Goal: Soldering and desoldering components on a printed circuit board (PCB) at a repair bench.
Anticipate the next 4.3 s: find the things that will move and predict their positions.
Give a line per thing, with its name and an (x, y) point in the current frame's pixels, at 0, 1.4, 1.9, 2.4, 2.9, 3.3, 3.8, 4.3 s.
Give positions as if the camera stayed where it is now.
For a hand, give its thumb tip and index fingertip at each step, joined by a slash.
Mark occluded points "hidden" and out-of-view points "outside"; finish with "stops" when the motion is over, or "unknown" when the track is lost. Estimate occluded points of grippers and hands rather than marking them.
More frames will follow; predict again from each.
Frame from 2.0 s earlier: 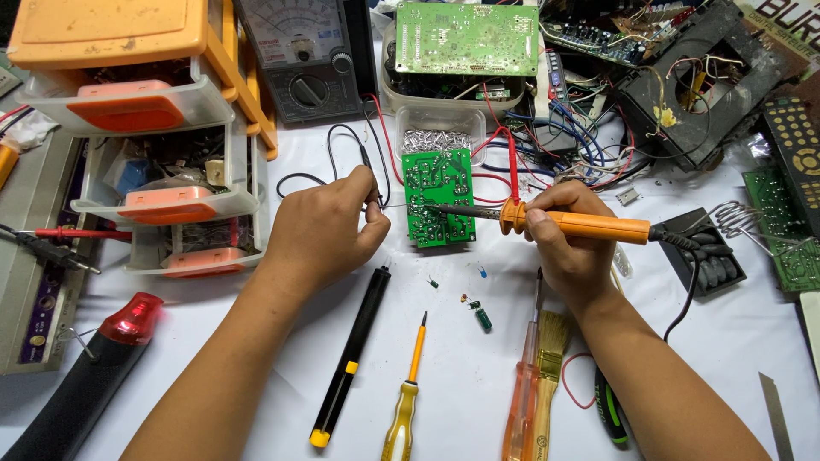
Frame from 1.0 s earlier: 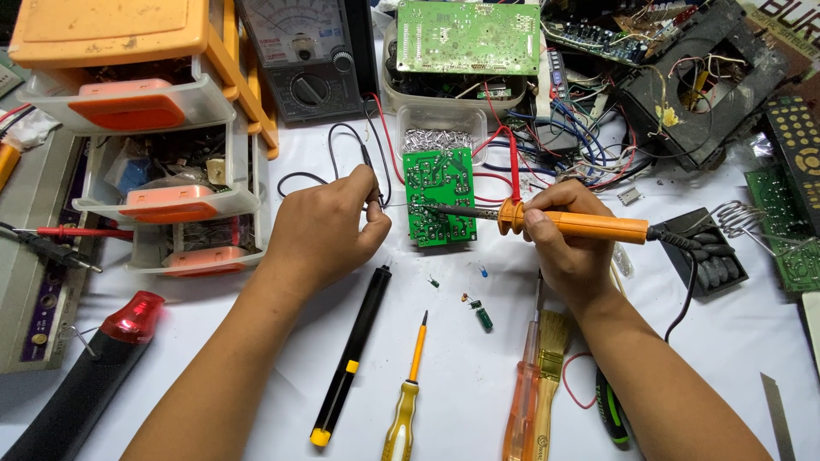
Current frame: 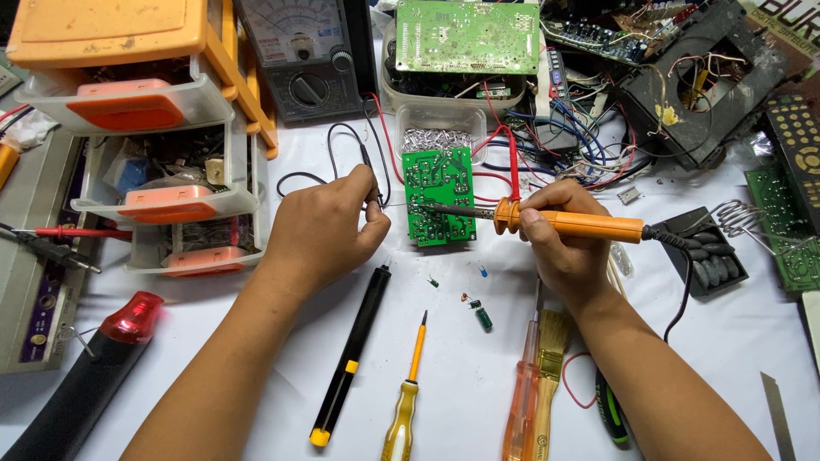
orange soldering iron: (538, 220) (536, 219) (535, 219) (536, 219) (547, 214) (553, 212) (560, 214) (559, 215)
black and yellow desoldering pump: (351, 355) (351, 355) (351, 355) (351, 355) (351, 355) (351, 355) (351, 355) (334, 353)
thin solder wire: (391, 205) (391, 205) (391, 205) (390, 217) (389, 229) (388, 238) (373, 220) (373, 220)
left hand: (370, 205)/(371, 201) (369, 204)/(372, 201) (369, 203)/(370, 200) (357, 197)/(356, 193) (354, 196)/(353, 193) (366, 226)/(368, 236) (382, 306)/(369, 287) (301, 430)/(292, 382)
right hand: (535, 209)/(531, 205) (534, 207)/(528, 204) (532, 210)/(527, 206) (530, 208)/(525, 206) (546, 201)/(537, 201) stops

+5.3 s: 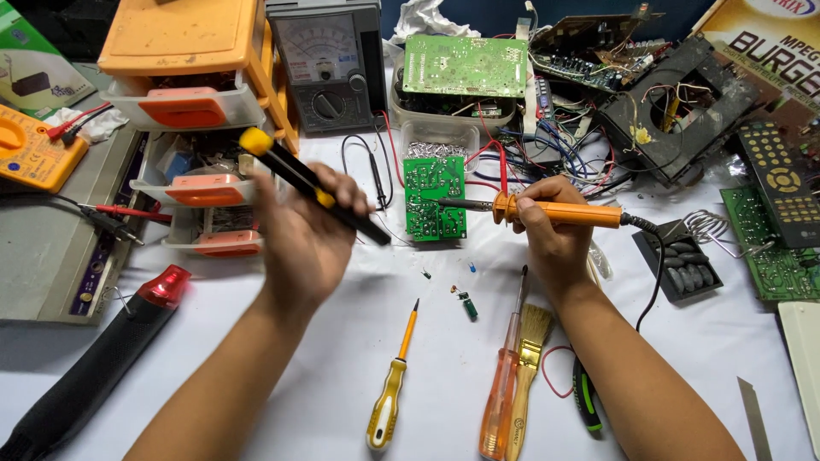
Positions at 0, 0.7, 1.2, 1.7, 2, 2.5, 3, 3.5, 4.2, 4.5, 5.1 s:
orange soldering iron: (533, 210) (535, 210) (533, 210) (521, 210) (516, 211) stops
black and yellow desoldering pump: (316, 190) (383, 56) (378, 57) (336, 110) (334, 125) (331, 128) stops
left hand: (253, 172)/(331, 180) (372, 19)/(400, 50) (395, 53)/(390, 38) (359, 119)/(354, 84) (348, 127)/(351, 112) (342, 132)/(348, 122) stops
right hand: (527, 197)/(522, 200) (528, 202)/(524, 204) (525, 200)/(521, 204) (516, 202)/(514, 205) (511, 204)/(509, 203) stops

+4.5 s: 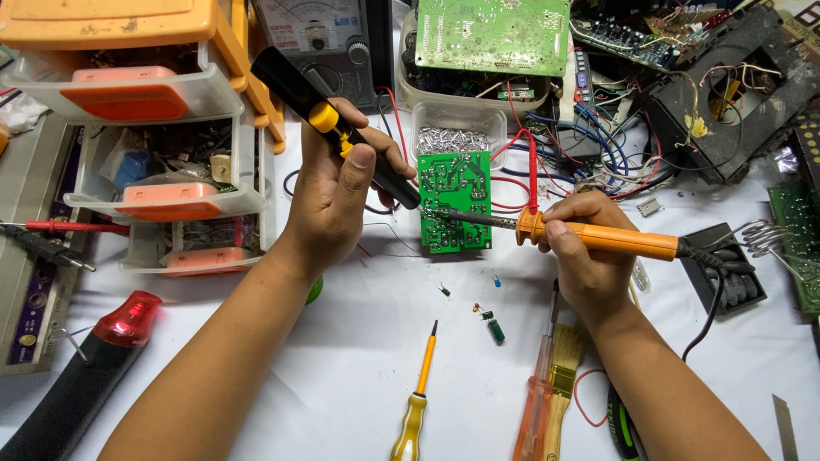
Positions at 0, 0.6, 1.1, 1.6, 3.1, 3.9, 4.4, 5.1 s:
orange soldering iron: (560, 232) (560, 232) (557, 231) (555, 229) (557, 230) (557, 231) (558, 232) (580, 226)
black and yellow desoldering pump: (337, 129) (338, 131) (340, 131) (341, 130) (368, 150) (372, 164) (385, 177) (319, 105)
left hand: (362, 148)/(363, 132) (361, 150)/(365, 131) (363, 150)/(366, 132) (361, 154)/(366, 131) (395, 179)/(394, 152) (401, 197)/(398, 163) (413, 208)/(415, 179) (333, 114)/(328, 72)
right hand: (555, 221)/(551, 219) (554, 222)/(552, 220) (553, 220)/(549, 220) (551, 221)/(546, 219) (553, 221)/(547, 218) (550, 222)/(545, 218) (552, 220)/(545, 218) (576, 218)/(572, 217)

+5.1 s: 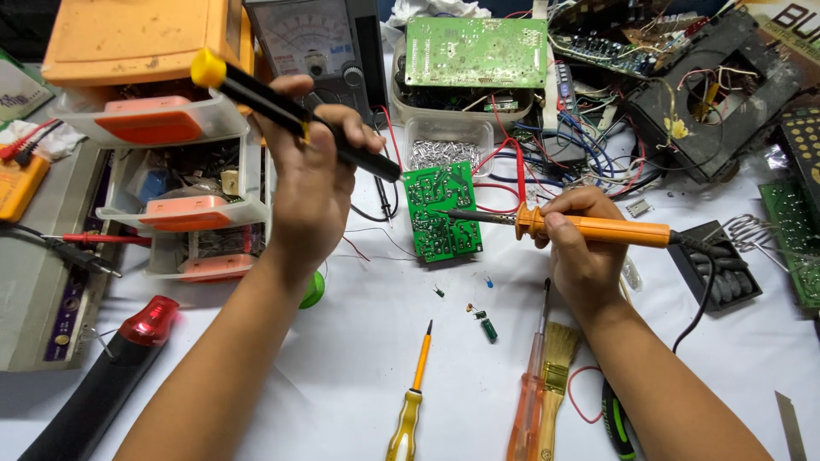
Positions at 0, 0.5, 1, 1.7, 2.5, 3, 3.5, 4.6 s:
orange soldering iron: (559, 224) (573, 228) (574, 226) (570, 226) (567, 230) (567, 232) (568, 231) outside
black and yellow desoldering pump: (302, 120) (409, 24) (407, 31) (313, 88) (390, 390) (372, 376) stops
left hand: (317, 128)/(313, 93) outside/(426, 29) (406, 2)/(429, 30) (323, 84)/(335, 43) (386, 410)/(411, 406) (361, 406)/(387, 403) (333, 314)/(360, 290) (340, 191)/(380, 157)
right hand: (554, 217)/(551, 216) (562, 217)/(557, 219) (561, 218)/(555, 218) (558, 217)/(552, 219) (556, 219)/(550, 220) (556, 220)/(552, 222) (559, 219)/(554, 220) outside

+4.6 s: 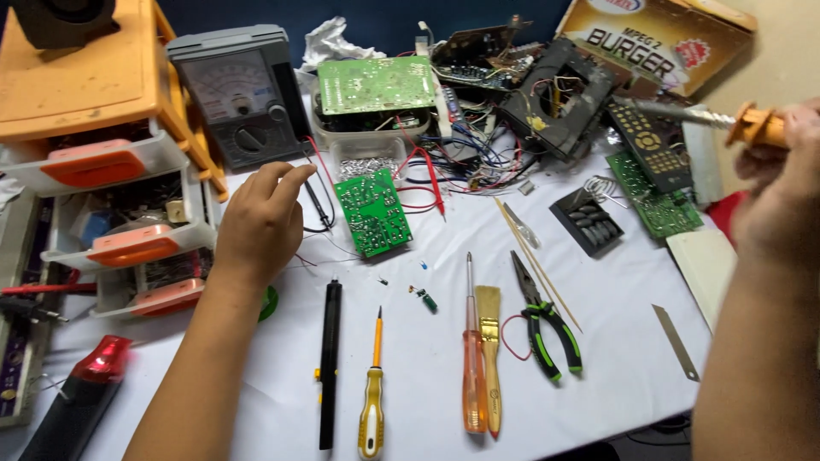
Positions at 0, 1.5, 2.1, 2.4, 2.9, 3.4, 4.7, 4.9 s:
orange soldering iron: (788, 129) (684, 212) (673, 210) stops
left hand: (279, 204)/(309, 169) (297, 203)/(319, 186) (281, 196)/(311, 176) (286, 203)/(315, 177) (300, 195)/(321, 175) (318, 199)/(315, 201) (312, 195)/(317, 186) (311, 195)/(316, 186)
right hand: (790, 119)/(778, 129) (674, 197)/(677, 199) (642, 266)/(647, 260) (577, 277)/(576, 270) (460, 222)/(456, 217) (452, 236)/(443, 227) (549, 440)/(545, 375) unknown

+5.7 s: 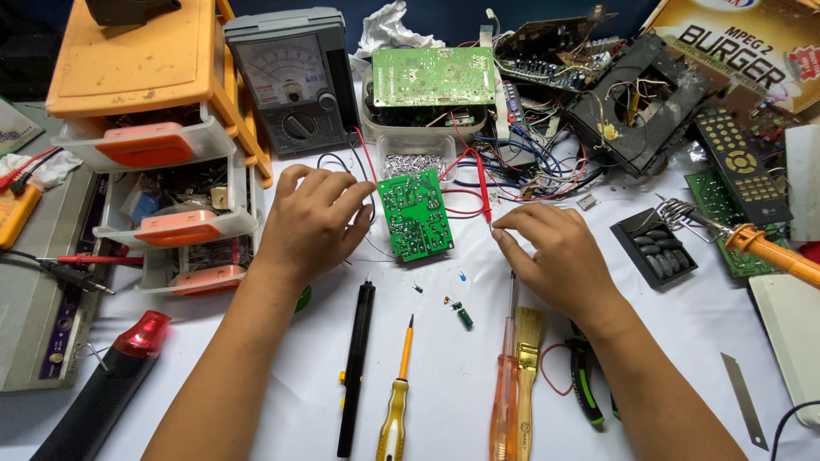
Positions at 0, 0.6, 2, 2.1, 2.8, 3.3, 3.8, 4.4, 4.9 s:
orange soldering iron: (769, 250) (769, 250) (769, 250) (769, 250) (769, 250) (769, 250) (773, 252) outside hidden
thin solder wire: hidden (380, 253) (380, 253) (380, 253) hidden hidden (365, 255) (348, 265) (348, 265)
left hand: (365, 204)/(368, 192) (374, 223)/(373, 211) (377, 224)/(382, 204) (375, 219)/(378, 199) (386, 242)/(367, 241) (376, 228)/(354, 232) (364, 214)/(356, 216) (362, 205)/(353, 204) (358, 205)/(358, 202)
right hand: (497, 230)/(494, 223) (464, 239)/(456, 227) (463, 237)/(453, 231) (462, 237)/(453, 232) (544, 216)/(544, 223) (717, 303)/(710, 339) (793, 256)/(792, 244) outside unknown

